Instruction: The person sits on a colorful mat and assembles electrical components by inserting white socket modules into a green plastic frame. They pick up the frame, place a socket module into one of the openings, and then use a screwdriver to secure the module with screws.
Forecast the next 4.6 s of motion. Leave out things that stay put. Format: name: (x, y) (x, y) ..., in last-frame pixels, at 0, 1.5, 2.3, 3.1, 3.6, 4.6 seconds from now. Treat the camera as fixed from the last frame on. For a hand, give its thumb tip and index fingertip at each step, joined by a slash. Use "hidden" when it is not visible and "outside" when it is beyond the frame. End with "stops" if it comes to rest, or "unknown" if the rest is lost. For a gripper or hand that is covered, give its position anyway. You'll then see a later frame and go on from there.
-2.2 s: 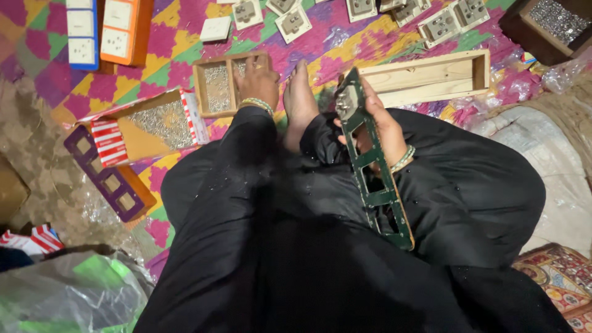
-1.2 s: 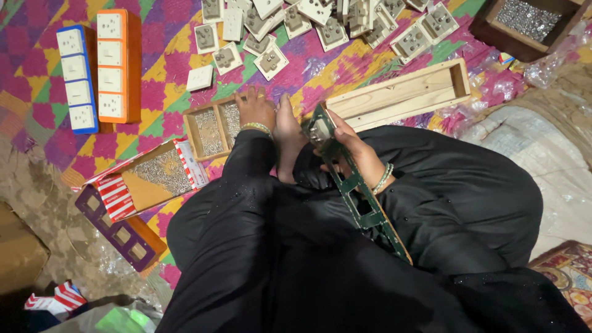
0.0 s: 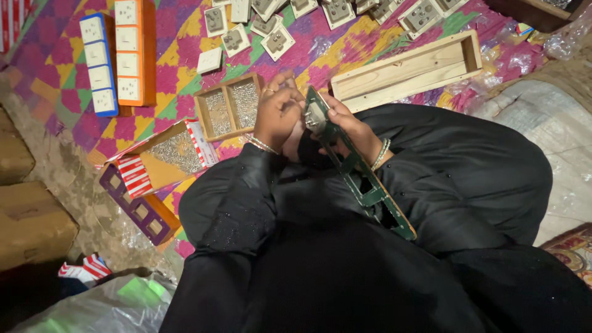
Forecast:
left hand: (298, 105)/(300, 102) (303, 110)/(303, 108) (303, 107)/(300, 106) (296, 115)/(303, 110) (296, 116)/(305, 111) (268, 109)/(267, 104)
right hand: (331, 114)/(317, 98) (328, 117)/(313, 104) (324, 117)/(311, 101) (325, 119)/(314, 101) (325, 120)/(313, 102) (347, 116)/(338, 94)

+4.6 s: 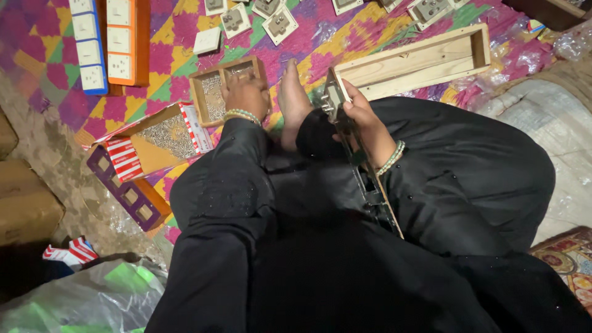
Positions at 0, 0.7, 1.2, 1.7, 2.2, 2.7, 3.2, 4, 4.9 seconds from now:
green switchboard frame with white socket: (363, 157) (357, 158) (355, 162) (354, 166) (357, 165) (357, 162) (361, 165) stops
light wooden two-compartment screw tray: (228, 91) (225, 99) (227, 108) (227, 114) (234, 113) stops
left hand: (264, 92)/(263, 87) (265, 118)/(260, 115) (255, 124)/(255, 119) (254, 123)/(249, 119) (255, 111)/(252, 110) (303, 117)/(300, 115) (314, 117)/(313, 114) (314, 115)/(316, 112) (315, 123)/(316, 115)
right hand: (346, 103)/(337, 79) (337, 109)/(325, 88) (330, 117)/(325, 95) (327, 118)/(326, 107) (327, 117)/(327, 110) (332, 109)/(329, 109) (335, 108)/(327, 111) stops

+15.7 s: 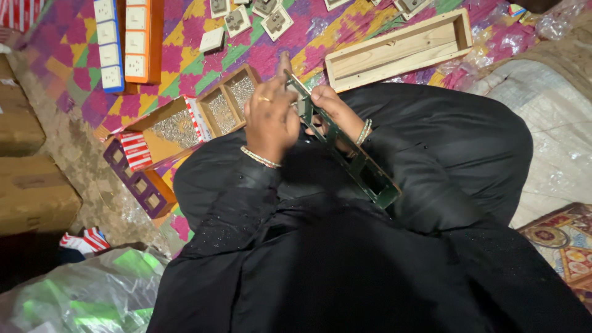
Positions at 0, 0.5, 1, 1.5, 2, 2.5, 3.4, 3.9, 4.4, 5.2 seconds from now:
green switchboard frame with white socket: (342, 145) (326, 152) (304, 161) (297, 165) (327, 149) (329, 143) (336, 138) (342, 135) (336, 140) (257, 143)
left hand: (293, 112)/(295, 98) (304, 141)/(303, 146) (293, 153)/(292, 152) (273, 152)/(275, 153) (245, 121)/(246, 127) (245, 115)/(246, 118) (249, 106)/(250, 105) (247, 107)/(247, 102) (267, 115)/(265, 117) (245, 156)/(254, 145)
right hand: (315, 96)/(310, 96) (304, 133)/(298, 110) (286, 142)/(278, 119) (276, 139)/(266, 118) (290, 135)/(295, 112) (290, 138)/(289, 121) (303, 138)/(303, 121) (306, 136)/(307, 121) (298, 132)/(295, 115) (300, 118)/(283, 97)

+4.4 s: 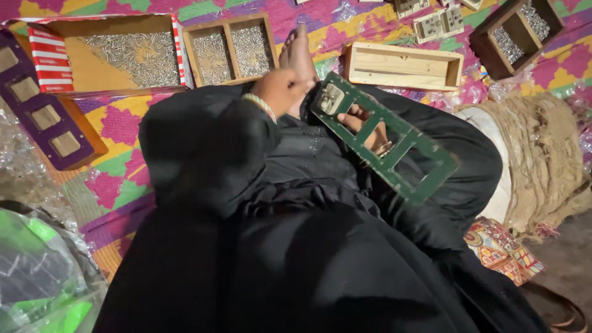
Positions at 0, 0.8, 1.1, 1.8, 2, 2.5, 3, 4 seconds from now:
green switchboard frame with white socket: (382, 138) (321, 114) (310, 121) (296, 129) (292, 130) (303, 60) (316, 68) (346, 66)
left hand: (310, 87)/(298, 88) (303, 124)/(311, 115) (286, 125)/(301, 118) (271, 124)/(289, 122) (269, 120)/(288, 121) (266, 59)/(290, 92) (246, 60)/(247, 69) (249, 71)/(244, 68)
right hand: (343, 118)/(341, 100) (373, 105)/(374, 78) (371, 106)/(375, 84) (369, 110)/(362, 99) (371, 111)/(361, 99) (332, 131)/(329, 118) (335, 135)/(330, 125) (341, 112)/(339, 108)

